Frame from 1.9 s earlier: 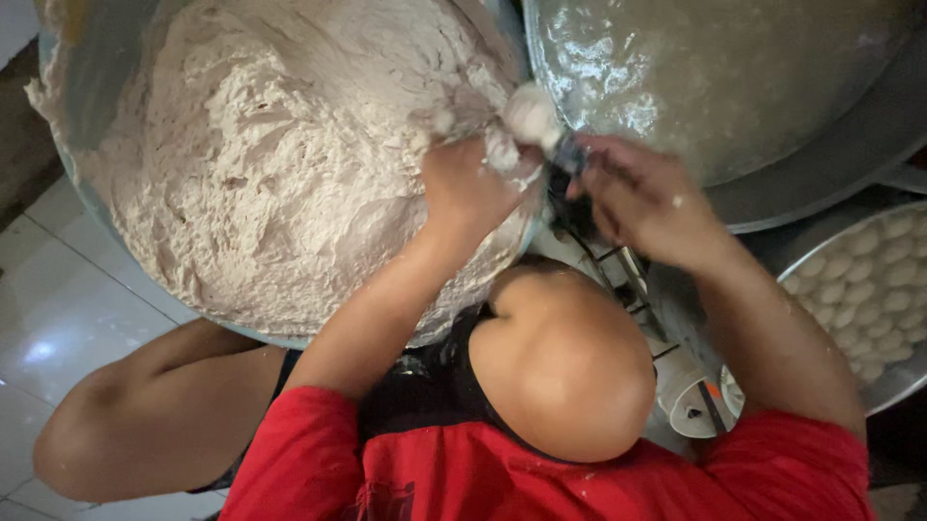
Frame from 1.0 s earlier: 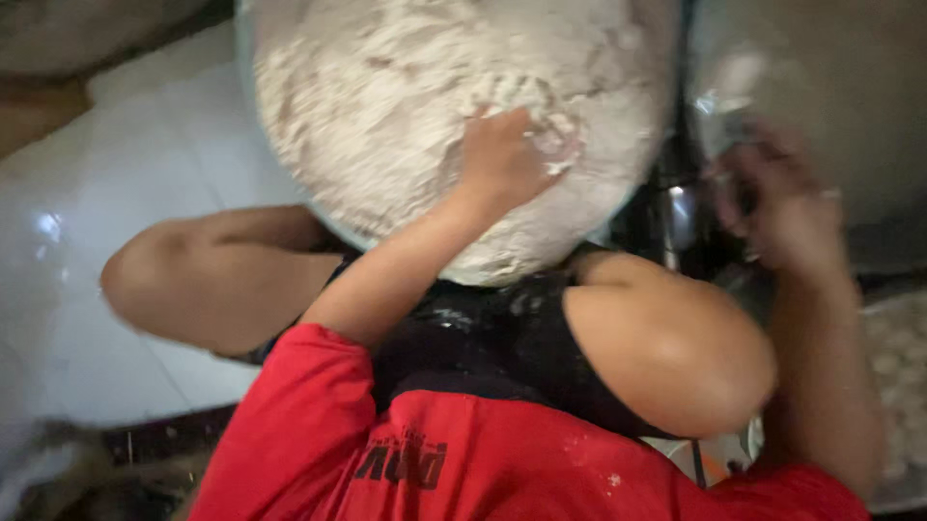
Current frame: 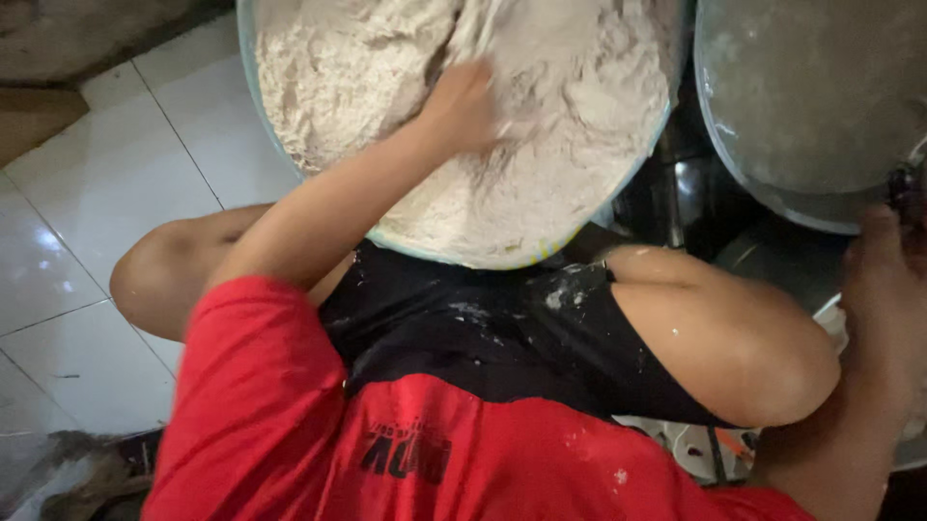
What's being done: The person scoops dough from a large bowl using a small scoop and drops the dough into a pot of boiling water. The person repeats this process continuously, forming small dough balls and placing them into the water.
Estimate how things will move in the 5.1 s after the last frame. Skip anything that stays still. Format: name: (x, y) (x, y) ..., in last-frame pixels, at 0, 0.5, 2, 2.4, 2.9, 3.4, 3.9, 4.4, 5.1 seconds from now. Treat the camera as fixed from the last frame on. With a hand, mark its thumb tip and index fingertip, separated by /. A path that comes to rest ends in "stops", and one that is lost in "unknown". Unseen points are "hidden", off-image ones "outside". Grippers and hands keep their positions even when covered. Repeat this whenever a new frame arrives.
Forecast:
small white scoop with dark handle: (908, 177) (900, 187) (690, 167) (766, 144) (683, 170) (715, 158) (687, 171) (812, 108) (661, 156)
left hand: (535, 121)/(489, 93) (594, 196)/(554, 161) (644, 152)/(628, 131) (650, 127)/(625, 123) (656, 145)/(634, 132) (658, 136)/(644, 119) (625, 141)/(585, 106) (591, 170)/(591, 144) (636, 143)/(618, 125)
right hand: (877, 215)/(879, 199) (871, 225)/(901, 192) (708, 220)/(706, 177) (771, 187)/(774, 152) (699, 223)/(694, 176) (724, 210)/(733, 168) (710, 219)/(702, 180) (812, 135)/(835, 100) (685, 204)/(672, 174)

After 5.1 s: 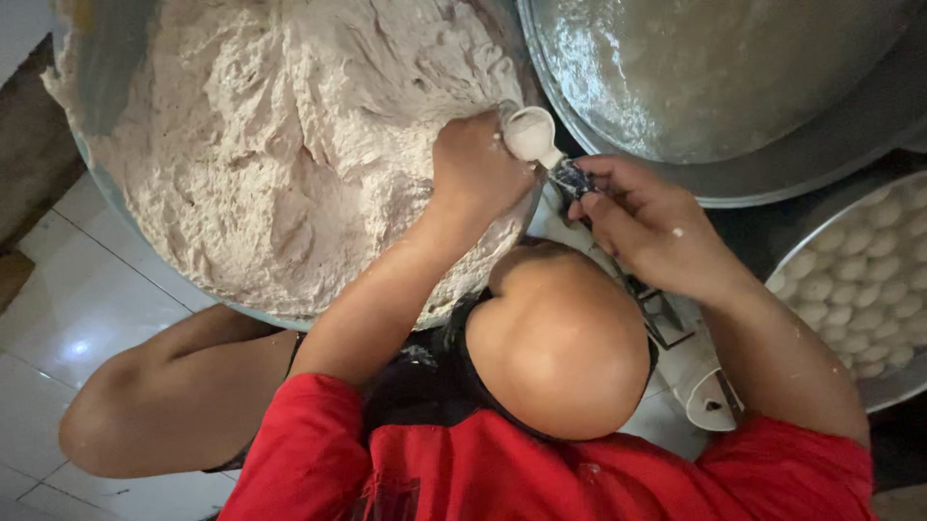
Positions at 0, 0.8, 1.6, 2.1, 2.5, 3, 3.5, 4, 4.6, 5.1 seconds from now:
small white scoop with dark handle: (556, 162) (554, 154) (585, 130) (603, 89) (619, 86) (548, 151) outside (567, 98) (606, 39) (551, 113)
left hand: (537, 149)/(515, 136) (535, 145)/(519, 126) (538, 136)/(518, 124) (553, 140)/(519, 141) (533, 137)/(514, 136) (513, 147)/(490, 135) (459, 1)/(423, 28) (518, 96)/(500, 89) (536, 105)/(505, 93) (531, 106)/(515, 87)
right hand: (593, 204)/(574, 176) (584, 192)/(574, 151) (618, 173)/(607, 132) (631, 133)/(617, 95) (644, 133)/(638, 102) (579, 182)/(560, 158) (643, 13)/outside (598, 144)/(599, 119) (627, 82)/(625, 36) (587, 153)/(575, 102)

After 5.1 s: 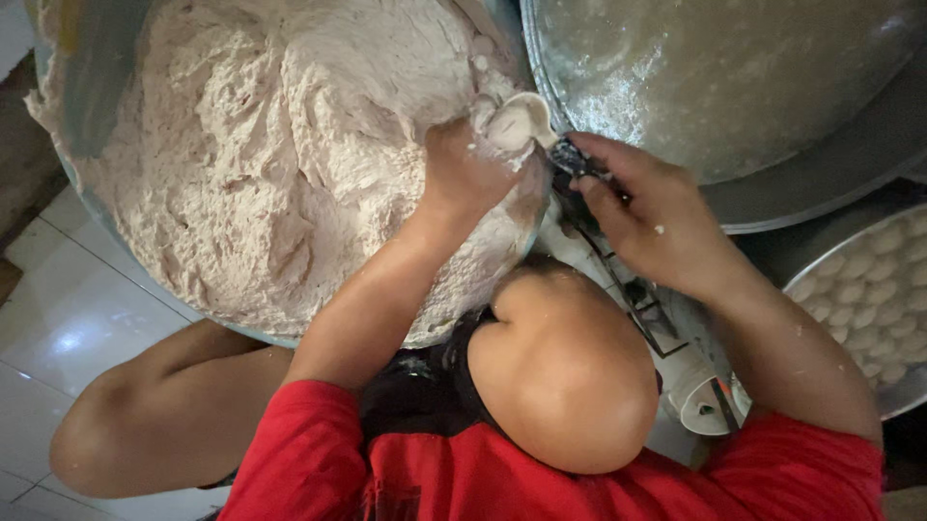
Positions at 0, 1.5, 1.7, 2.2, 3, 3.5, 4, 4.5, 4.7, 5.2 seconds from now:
small white scoop with dark handle: (555, 146) (605, 9) (608, 67) (542, 162) (657, 48) (554, 162) (604, 118) (610, 90) (652, 45) (543, 178)
left hand: (534, 137)/(519, 119) (538, 148)/(509, 147) (524, 140)/(508, 130) (515, 148)/(496, 132) (516, 140)/(502, 132) (533, 151)/(516, 143) (520, 141)/(506, 132) (546, 155)/(513, 158) (541, 154)/(503, 162) (523, 160)/(517, 139)
right hand: (591, 185)/(578, 136) (627, 50)/outside (630, 109)/(614, 75) (576, 191)/(554, 163) (675, 91)/(672, 64) (587, 200)/(570, 166) (629, 164)/(618, 132) (623, 144)/(622, 91) (661, 95)/(666, 42) (569, 211)/(555, 165)

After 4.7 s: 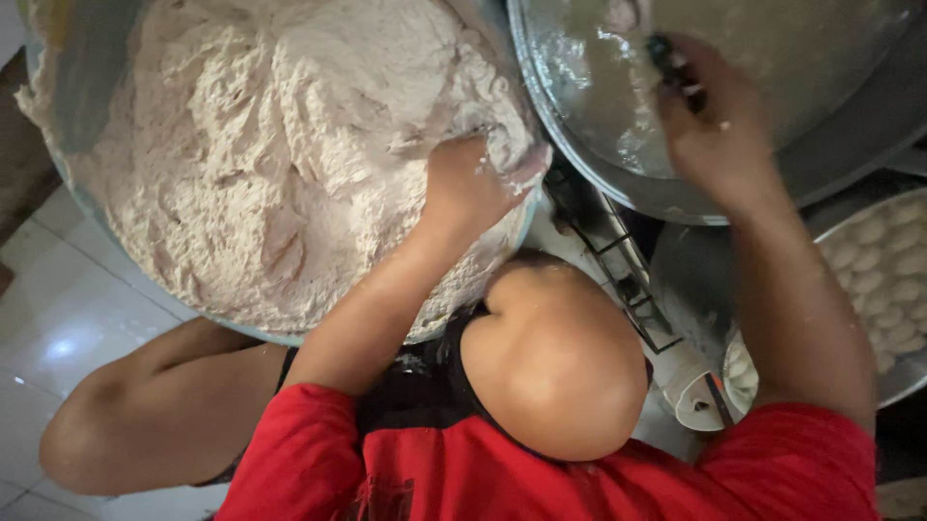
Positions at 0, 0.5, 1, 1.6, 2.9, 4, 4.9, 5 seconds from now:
small white scoop with dark handle: (655, 48) (546, 178) (645, 31) (547, 165) (532, 137) (572, 74) (532, 139) (569, 97)
left hand: (543, 155)/(505, 162) (526, 160)/(519, 139) (539, 160)/(513, 160) (525, 163)/(500, 137) (508, 113)/(499, 95) (524, 112)/(486, 120) (520, 148)/(492, 122) (522, 127)/(503, 124)
right hand: (663, 97)/(669, 44) (571, 211)/(558, 166) (656, 71)/(656, 21) (574, 198)/(556, 160) (569, 178)/(551, 146) (604, 116)/(587, 72) (569, 169)/(550, 144) (599, 132)/(586, 105)

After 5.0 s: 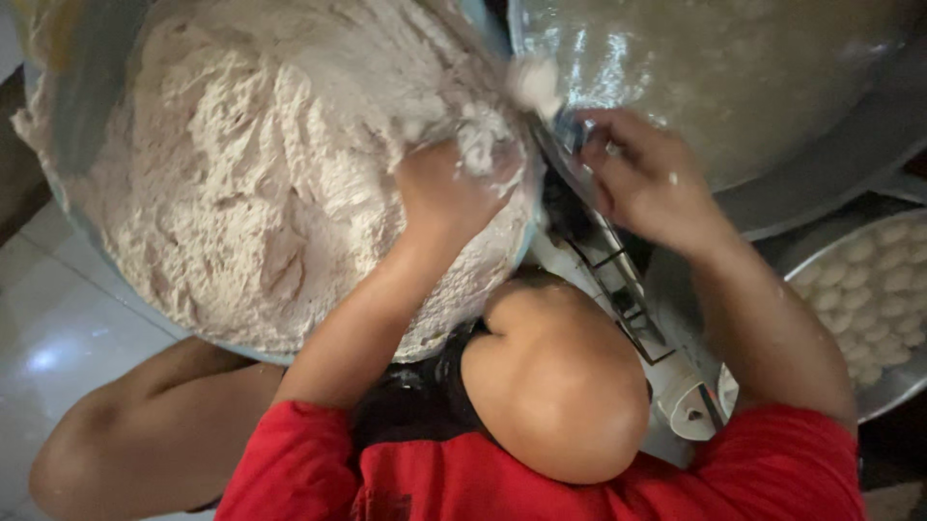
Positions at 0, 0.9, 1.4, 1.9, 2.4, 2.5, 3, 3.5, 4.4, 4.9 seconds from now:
small white scoop with dark handle: (559, 119) (514, 190) (621, 130) (579, 174) (554, 205) (559, 204) (650, 158) (568, 208) (557, 222) (659, 159)
left hand: (513, 149)/(494, 145) (485, 174)/(468, 163) (486, 196)/(448, 165) (519, 171)/(509, 168) (531, 187)/(507, 172) (522, 189)/(507, 169) (536, 175)/(516, 180) (526, 190)/(504, 182) (532, 196)/(507, 184) (529, 184)/(513, 180)
right hand: (590, 153)/(577, 126) (544, 217)/(529, 194) (623, 165)/(635, 137) (602, 206)/(592, 177) (576, 241)/(566, 198) (589, 241)/(574, 201) (659, 202)/(663, 167) (596, 242)/(581, 202) (580, 253)/(563, 215) (661, 195)/(666, 161)

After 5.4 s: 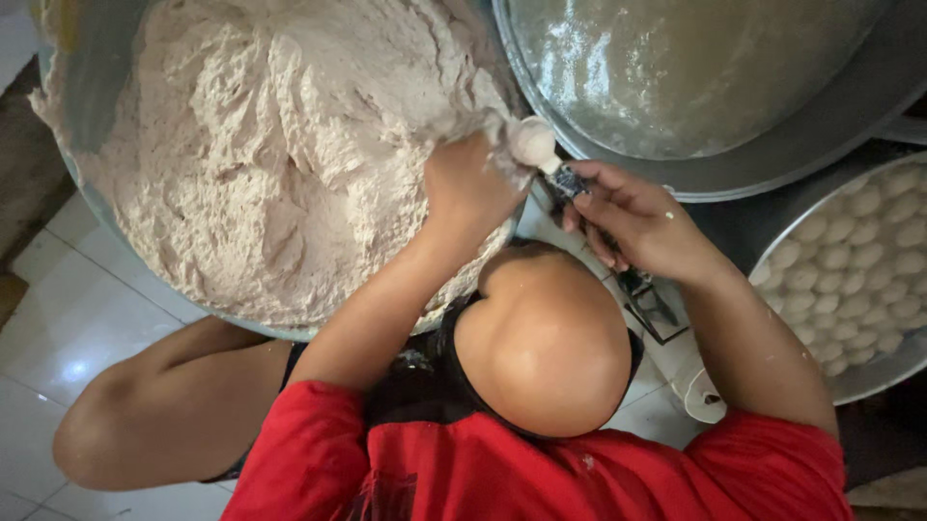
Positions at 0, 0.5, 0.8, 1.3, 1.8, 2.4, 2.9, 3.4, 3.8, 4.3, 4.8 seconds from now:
small white scoop with dark handle: (556, 171) (661, 66) (663, 72) (550, 171) (650, 102) (557, 172) (603, 140) (571, 172) (639, 122) (541, 187) (658, 121)
left hand: (527, 161)/(501, 152) (493, 161)/(447, 161) (508, 142)/(499, 139) (536, 152)/(522, 138) (520, 145)/(499, 157) (527, 161)/(502, 155) (523, 147)/(507, 149) (535, 165)/(512, 160) (523, 156)/(510, 160) (521, 171)/(500, 163) (526, 166)/(510, 168)
right hand: (583, 201)/(564, 173) (672, 109)/(683, 65) (661, 121)/(672, 89) (573, 203)/(561, 167) (654, 143)/(659, 102) (585, 206)/(566, 165) (622, 178)/(616, 139) (592, 204)/(580, 169) (643, 160)/(645, 122) (564, 212)/(541, 181) (657, 156)/(659, 118)

